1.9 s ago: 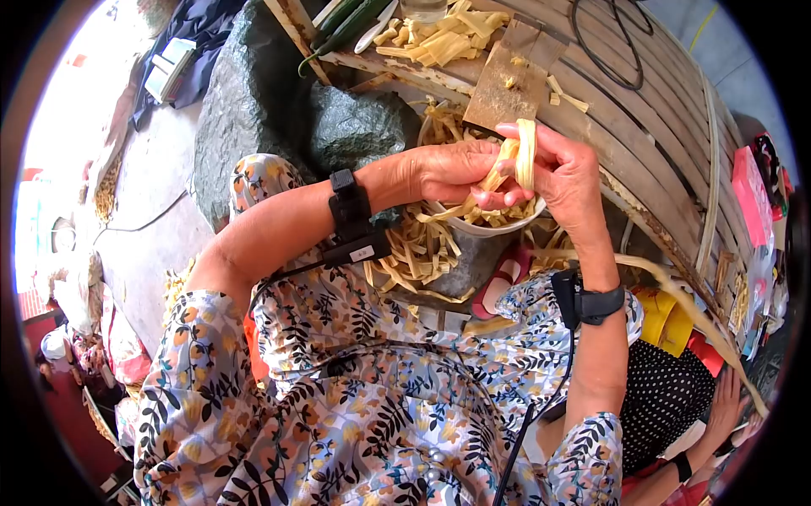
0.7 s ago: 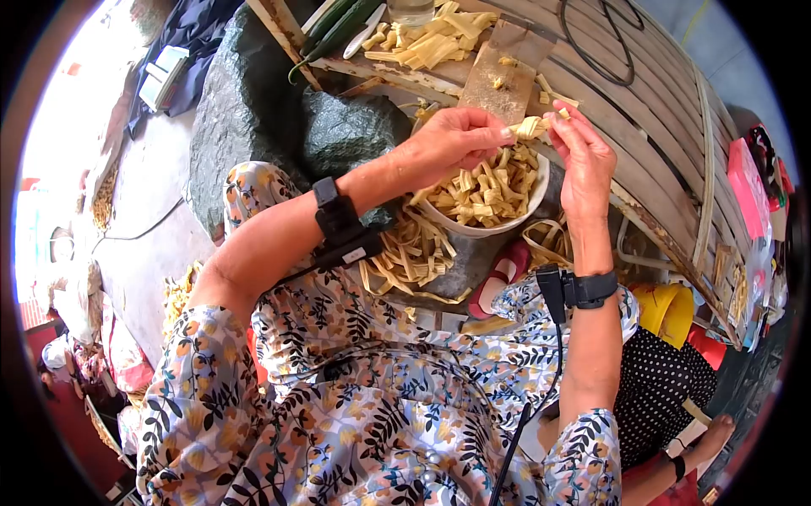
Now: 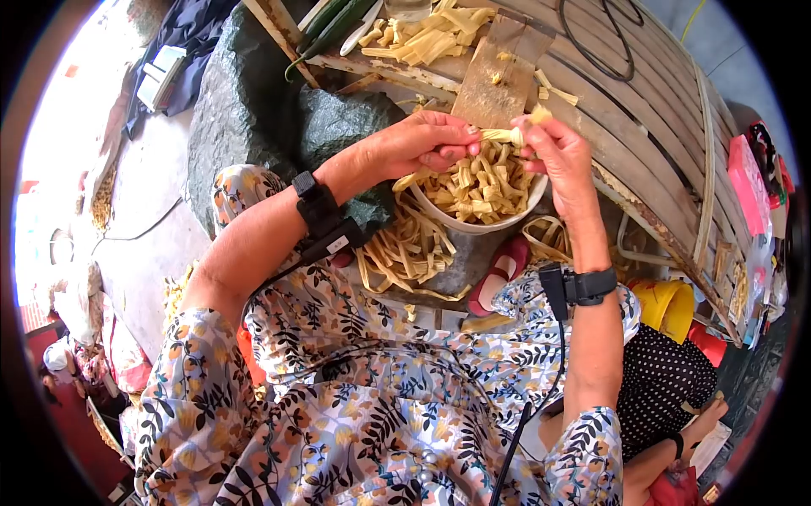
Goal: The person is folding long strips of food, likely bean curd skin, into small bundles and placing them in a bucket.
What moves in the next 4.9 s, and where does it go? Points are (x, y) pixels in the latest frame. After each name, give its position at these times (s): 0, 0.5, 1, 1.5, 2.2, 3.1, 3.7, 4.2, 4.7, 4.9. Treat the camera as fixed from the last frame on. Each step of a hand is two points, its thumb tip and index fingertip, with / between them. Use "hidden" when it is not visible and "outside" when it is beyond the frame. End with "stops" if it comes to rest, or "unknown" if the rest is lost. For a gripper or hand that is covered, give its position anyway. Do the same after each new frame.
long bean curd skin strip: (499, 135) (520, 84) (518, 44) (495, 74) (497, 128) (491, 153) (509, 132) (514, 127) (503, 136) (499, 135)
left hand: (475, 130)/(474, 153) (489, 85)/(484, 99) (491, 37)/(488, 44) (481, 72)/(483, 77) (470, 127)/(476, 124) (487, 150)/(508, 173) (506, 148)/(485, 150) (487, 121)/(490, 147) (476, 134)/(469, 156) (470, 127)/(462, 150)
right hand: (523, 126)/(518, 125) (577, 76)/(569, 81) (573, 56)/(566, 59) (545, 95)/(542, 96) (534, 125)/(528, 122) (478, 161)/(475, 137) (506, 141)/(507, 131) (554, 121)/(548, 109) (507, 139)/(499, 127) (533, 133)/(524, 125)

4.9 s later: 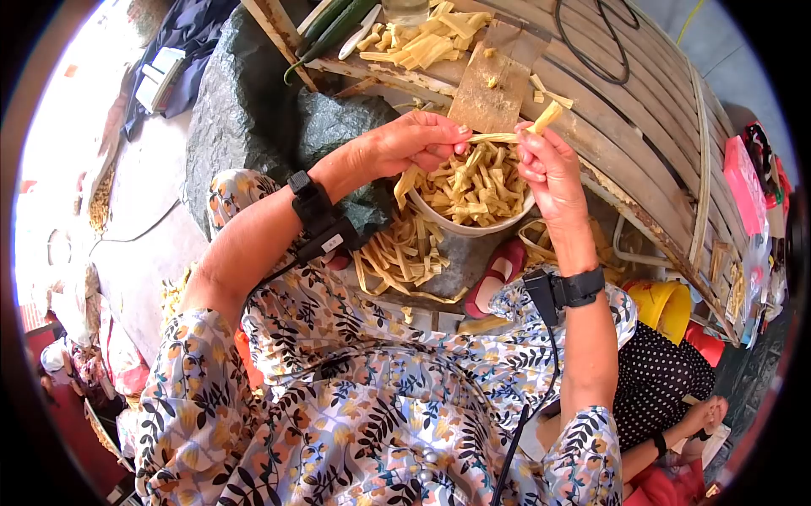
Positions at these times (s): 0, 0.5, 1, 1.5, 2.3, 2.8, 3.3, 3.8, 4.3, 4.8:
long bean curd skin strip: (494, 138) (510, 56) (513, 46) (512, 80) (498, 100) (497, 102) (494, 99) (500, 109) (504, 108) (506, 72)
left hand: (465, 130)/(458, 153) (471, 48)/(470, 60) (479, 43)/(476, 51) (491, 80)/(499, 81) (484, 97)/(496, 98) (492, 111)/(505, 99) (500, 116)/(502, 107) (491, 116)/(494, 109) (478, 115)/(483, 113) (475, 67)/(475, 71)
right hand: (527, 136)/(518, 128) (553, 66)/(547, 69) (561, 57)/(547, 56) (541, 75)/(539, 71) (520, 97)/(517, 98) (518, 100)/(520, 109) (518, 110)/(514, 115) (516, 109)/(514, 122) (516, 112)/(516, 99) (543, 77)/(539, 73)

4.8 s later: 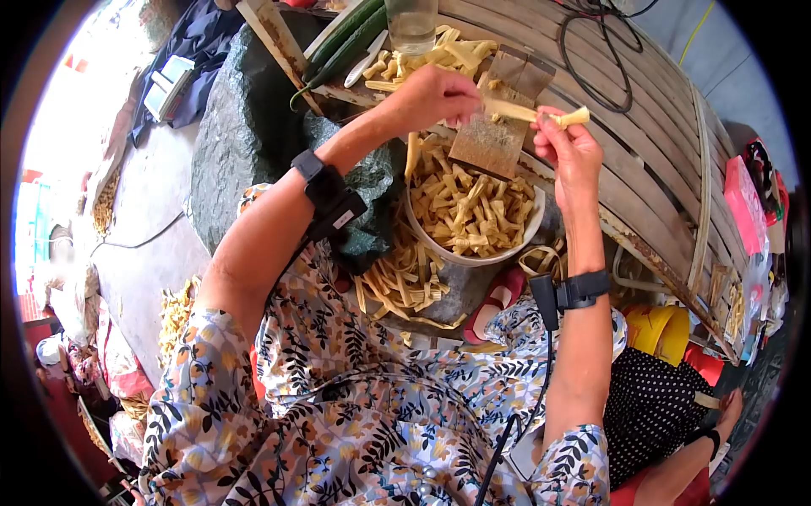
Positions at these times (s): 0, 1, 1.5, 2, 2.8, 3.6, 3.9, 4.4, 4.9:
long bean curd skin strip: (509, 110) (495, 101) (499, 175) (503, 184) (497, 190) (497, 159) (509, 168) (498, 172) (499, 146)
left hand: (479, 106)/(479, 108) (478, 104)/(481, 105) (494, 184)/(493, 170) (466, 180)/(473, 171) (497, 190)/(511, 216) (498, 157)/(490, 169) (493, 169)/(493, 193) (487, 172)/(486, 191) (480, 145)/(474, 162)
right hand: (545, 115)/(541, 111) (525, 146)/(524, 140) (521, 162)/(514, 156) (541, 176)/(537, 177) (488, 197)/(487, 178) (501, 174)/(505, 166) (546, 159)/(541, 154) (512, 170)/(509, 163) (553, 140)/(537, 152)

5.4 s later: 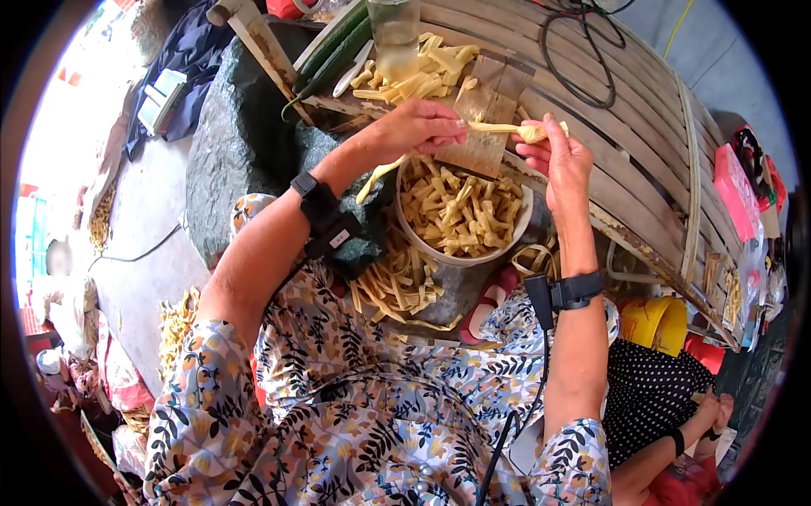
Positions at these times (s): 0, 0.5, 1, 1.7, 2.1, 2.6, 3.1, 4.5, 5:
long bean curd skin strip: (488, 128) (487, 81) (457, 82) (401, 157) (488, 174) (480, 189) (493, 161) (491, 146) (451, 116)
left hand: (464, 126)/(462, 143) (466, 80)/(462, 88) (455, 83)/(450, 87) (477, 201)/(486, 189) (456, 157)/(448, 178) (481, 187)/(488, 210) (487, 164)/(479, 180) (481, 165)/(498, 181) (452, 114)/(462, 120)
right hand: (549, 115)/(528, 124) (551, 89)/(531, 92) (550, 106)/(534, 113) (488, 173)/(484, 178) (486, 193)/(461, 191) (469, 190)/(466, 178) (487, 172)/(489, 162) (551, 138)/(550, 122) (476, 166)/(479, 148)

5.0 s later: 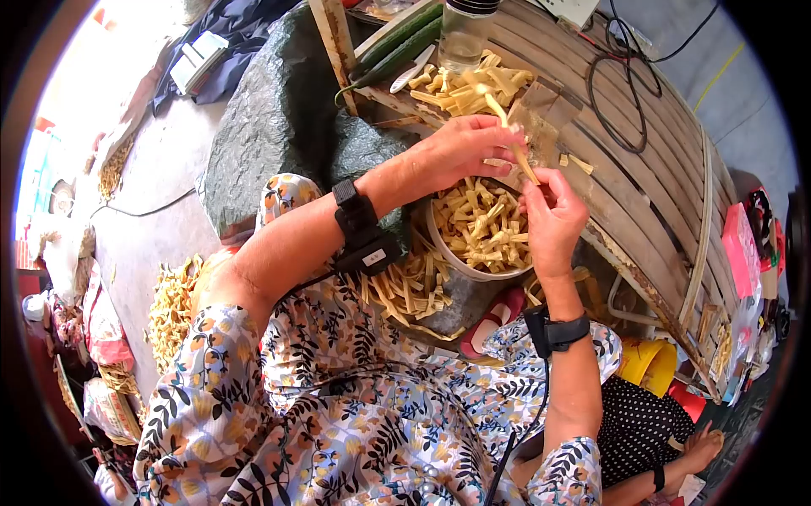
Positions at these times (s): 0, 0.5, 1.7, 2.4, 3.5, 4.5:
long bean curd skin strip: (512, 137) (507, 145) (524, 186) (519, 171) (521, 177) (521, 182)
left hand: (515, 135)/(522, 142) (515, 165)/(519, 175) (515, 179)/(532, 167) (510, 158)/(514, 158) (520, 175)/(536, 170) (517, 181)/(527, 178)
right hand: (524, 188)/(530, 172) (517, 180)/(519, 164) (538, 173)/(530, 174) (523, 190)/(526, 171) (555, 177)/(545, 175) (539, 183)/(532, 182)

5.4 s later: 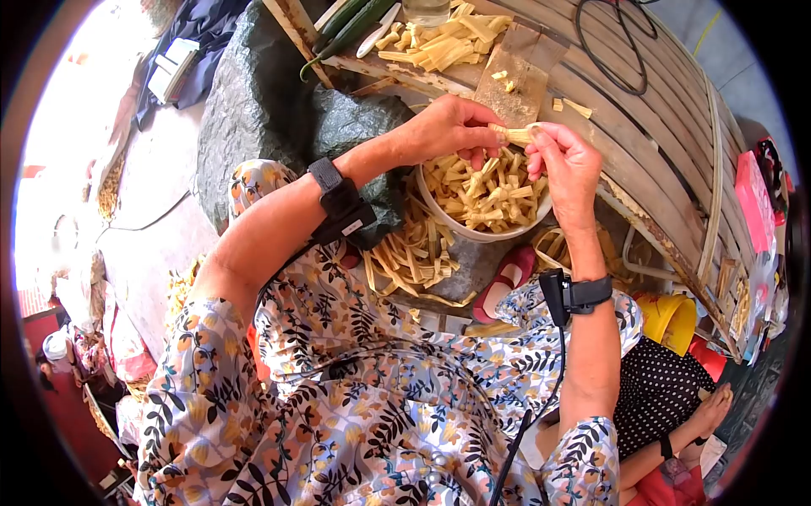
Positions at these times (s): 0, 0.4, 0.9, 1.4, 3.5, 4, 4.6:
long bean curd skin strip: (509, 134) (500, 119) (528, 126) (519, 117) hidden hidden hidden
left hand: (500, 139)/(505, 140) (497, 132)/(498, 136) (512, 130)/(506, 149) (502, 113)/(504, 122) (434, 27)/(438, 34) unknown
right hand: (538, 131)/(530, 128) (522, 129)/(520, 114) (524, 127)/(517, 116) (536, 108)/(527, 98) (534, 169)/(525, 156) unknown

